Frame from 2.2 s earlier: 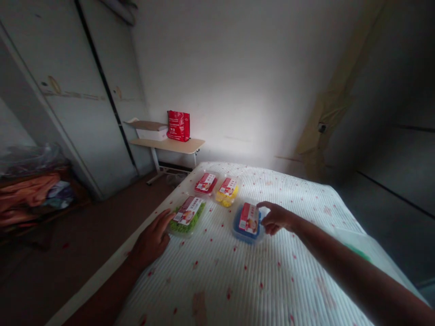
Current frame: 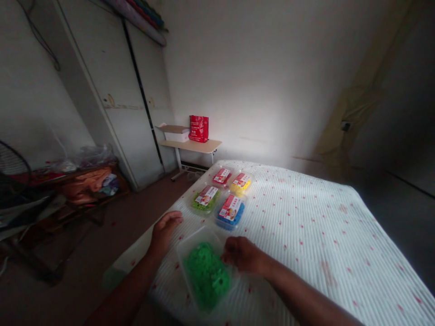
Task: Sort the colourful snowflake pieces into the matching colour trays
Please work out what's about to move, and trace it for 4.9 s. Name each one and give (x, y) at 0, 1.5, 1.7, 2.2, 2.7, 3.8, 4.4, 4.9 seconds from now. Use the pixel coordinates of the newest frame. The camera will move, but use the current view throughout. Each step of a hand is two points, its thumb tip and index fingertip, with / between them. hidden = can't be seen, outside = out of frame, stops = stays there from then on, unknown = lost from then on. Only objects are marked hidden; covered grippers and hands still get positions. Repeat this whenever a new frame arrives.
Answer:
clear plastic tray (for green pieces): (206, 271) (197, 231) (199, 233) (245, 266) (306, 248) (275, 214) (286, 214) (287, 215)
plain clear plastic lid: (205, 268) (195, 229) (197, 230) (245, 264) (308, 247) (276, 213) (289, 214) (291, 215)
bunch of green snowflake pieces: (207, 274) (200, 234) (202, 235) (248, 267) (304, 250) (275, 215) (287, 214) (288, 216)
left hand: (180, 218)/(180, 215) (174, 215)/(178, 214) (178, 223)/(181, 217) (215, 254)/(212, 241) (266, 211)/(274, 213) (268, 211)/(262, 206) (276, 214)/(268, 206) (275, 215)/(273, 209)
right hand: (224, 261)/(230, 260) (296, 248)/(294, 255) (294, 248)/(293, 255) (296, 245)/(292, 251) (310, 245)/(307, 251) (289, 237)/(289, 232) (293, 241)/(293, 243) (293, 242)/(296, 247)

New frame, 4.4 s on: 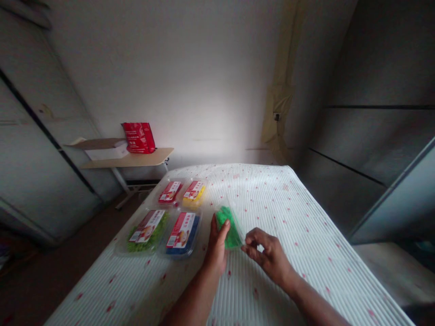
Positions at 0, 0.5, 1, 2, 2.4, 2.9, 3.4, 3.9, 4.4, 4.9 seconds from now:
clear plastic tray (for green pieces): (228, 227) (227, 229) (226, 230) (225, 228) (224, 228) (218, 225) (212, 219) (222, 220) (227, 219) (257, 194)
plain clear plastic lid: (232, 224) (235, 224) (241, 224) (268, 208) (265, 212) (267, 218) stops
bunch of green snowflake pieces: (228, 228) (228, 231) (229, 232) (232, 237) (239, 250) stops
left hand: (229, 221)/(223, 212) (227, 222)/(227, 214) (224, 222)/(223, 215) (221, 223)/(219, 209) (218, 224)/(215, 208) (212, 225)/(208, 205) (200, 220)/(202, 204) (203, 218)/(213, 207) (209, 220)/(217, 210) (230, 228)/(229, 222)
right hand: (246, 246)/(247, 248) (245, 249)/(250, 252) (249, 241)/(243, 229) (274, 222)/(268, 215) (271, 222)/(265, 218) (284, 226)/(275, 214) (268, 234)/(258, 232) (254, 233)/(248, 228) (241, 251)/(239, 237) (266, 208)/(267, 208)

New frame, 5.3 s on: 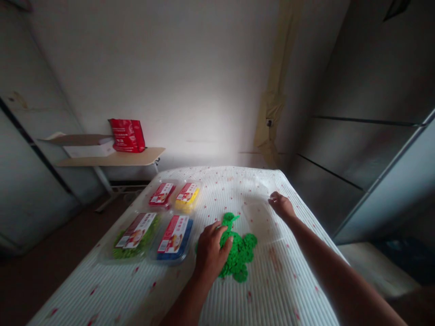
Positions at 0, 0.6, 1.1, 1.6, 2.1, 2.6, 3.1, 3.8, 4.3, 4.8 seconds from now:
plain clear plastic lid: (262, 222) (262, 222) (266, 230) (278, 246) (298, 272) stops
clear plastic tray (for blue pieces): (173, 240) (173, 240) (173, 240) (173, 240) (178, 237) (191, 261) (207, 235) (203, 247) stops
clear lid with red label (blue set): (173, 234) (173, 234) (173, 234) (173, 234) (178, 229) (192, 250) (210, 223) (208, 233) stops
bunch of green snowflake pieces: (235, 250) (233, 251) (235, 252) (224, 270) stops
bunch of blue snowflake pieces: (173, 243) (173, 243) (173, 243) (173, 243) (181, 236) (195, 265) (210, 236) (202, 249) (198, 251) (202, 250)
left hand: (228, 237)/(227, 228) (233, 245)/(229, 228) (243, 261)/(239, 237) (217, 235)/(213, 219) (178, 261)/(185, 235) (175, 280)/(195, 263) (189, 226)/(174, 215) (198, 234)/(198, 226) stops
right hand: (270, 200)/(270, 199) (273, 207)/(273, 198) (272, 249)/(267, 233) unknown

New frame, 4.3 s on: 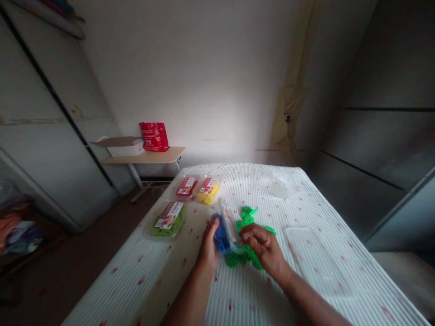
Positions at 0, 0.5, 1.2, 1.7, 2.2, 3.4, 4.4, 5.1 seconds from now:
clear plastic tray (for blue pieces): (224, 231) (224, 231) (228, 233) (228, 228) (232, 221) (226, 212) (256, 182) (259, 184)
clear lid with red label (blue set): (230, 225) (229, 222) (234, 224) (247, 216) (265, 208) (279, 242) (283, 248) (283, 248)
bunch of blue snowflake pieces: (222, 235) (224, 234) (228, 235) (228, 234) (237, 232) (240, 247) stops
left hand: (219, 220)/(220, 216) (218, 220)/(218, 215) (218, 219)/(218, 216) (219, 212)/(222, 213) (231, 211)/(222, 199) (208, 207)/(226, 203) (209, 210)/(219, 207) (224, 217)/(223, 212)
right hand: (247, 236)/(245, 246) (238, 245)/(240, 251) (248, 235)/(251, 245) (266, 219)/(270, 225) (285, 210)/(289, 217) (289, 258)/(273, 255) (262, 188)/(260, 190) (285, 201)/(281, 199)

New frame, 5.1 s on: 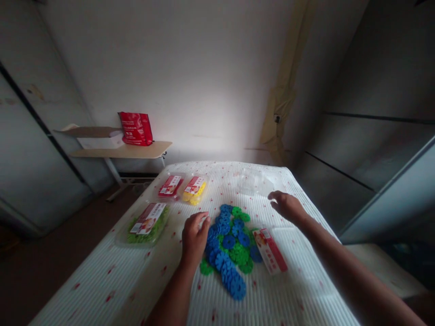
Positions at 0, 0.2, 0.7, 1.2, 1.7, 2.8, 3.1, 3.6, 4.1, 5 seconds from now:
plain clear plastic lid: (296, 254) (296, 254) (296, 254) (313, 264) (326, 281) hidden hidden (328, 282) stops
clear lid with red label (blue set): (270, 250) (270, 250) (270, 250) (297, 263) (315, 285) hidden hidden (319, 287) stops
clear plastic tray (for lime pieces): (145, 225) (145, 225) (145, 225) (145, 225) (145, 225) (146, 230) (156, 240) (210, 247) (218, 235) (213, 236)
clear lid with red label (lime set): (148, 218) (148, 218) (148, 218) (148, 218) (148, 218) (148, 220) (153, 231) (213, 230) (224, 223) (223, 224)
bunch of green snowflake pieces: (239, 251) (239, 251) (244, 254) (245, 254) (249, 259) (237, 277) stops
bunch of blue snowflake pieces: (226, 250) (226, 250) (228, 256) (227, 260) (220, 281) (217, 290) stops
bunch of lime green snowflake pieces: (145, 228) (145, 228) (145, 228) (145, 228) (145, 228) (150, 230) (161, 237) (210, 245) (215, 232) (212, 234)
left hand: (211, 220)/(209, 214) (219, 225)/(214, 214) (255, 225)/(251, 211) (251, 237)/(252, 224) (252, 267)/(254, 248) (152, 238)/(144, 222) (144, 250)/(143, 232) (185, 223)/(193, 205) (203, 224)/(220, 219) (212, 233)/(211, 219)
right hand: (273, 202)/(269, 200) (288, 228)/(288, 222) (272, 240)/(271, 227) (293, 243)/(291, 242) (305, 253)/(296, 236) (238, 248)/(230, 238) (231, 242)/(221, 224) (241, 253)/(236, 249) (230, 263)/(221, 250) (238, 264)/(230, 261)

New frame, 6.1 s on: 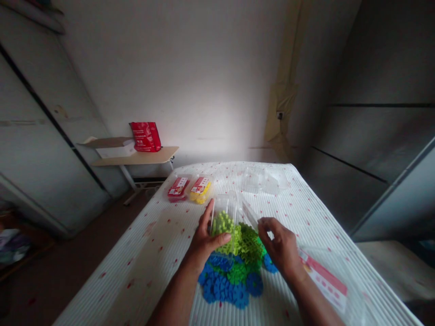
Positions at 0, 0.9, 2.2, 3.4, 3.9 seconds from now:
clear plastic tray (for lime pieces): (225, 220) (217, 209) hidden (237, 189) (237, 189)
clear lid with red label (lime set): (254, 218) (257, 209) (286, 215) (296, 218) (295, 217)
left hand: (229, 233)/(214, 201) (223, 217)/(205, 189) unknown
right hand: (262, 227)/(259, 230) (274, 223)/(266, 218) (268, 189)/(262, 186) (303, 222)/(302, 211) (302, 230)/(302, 214)

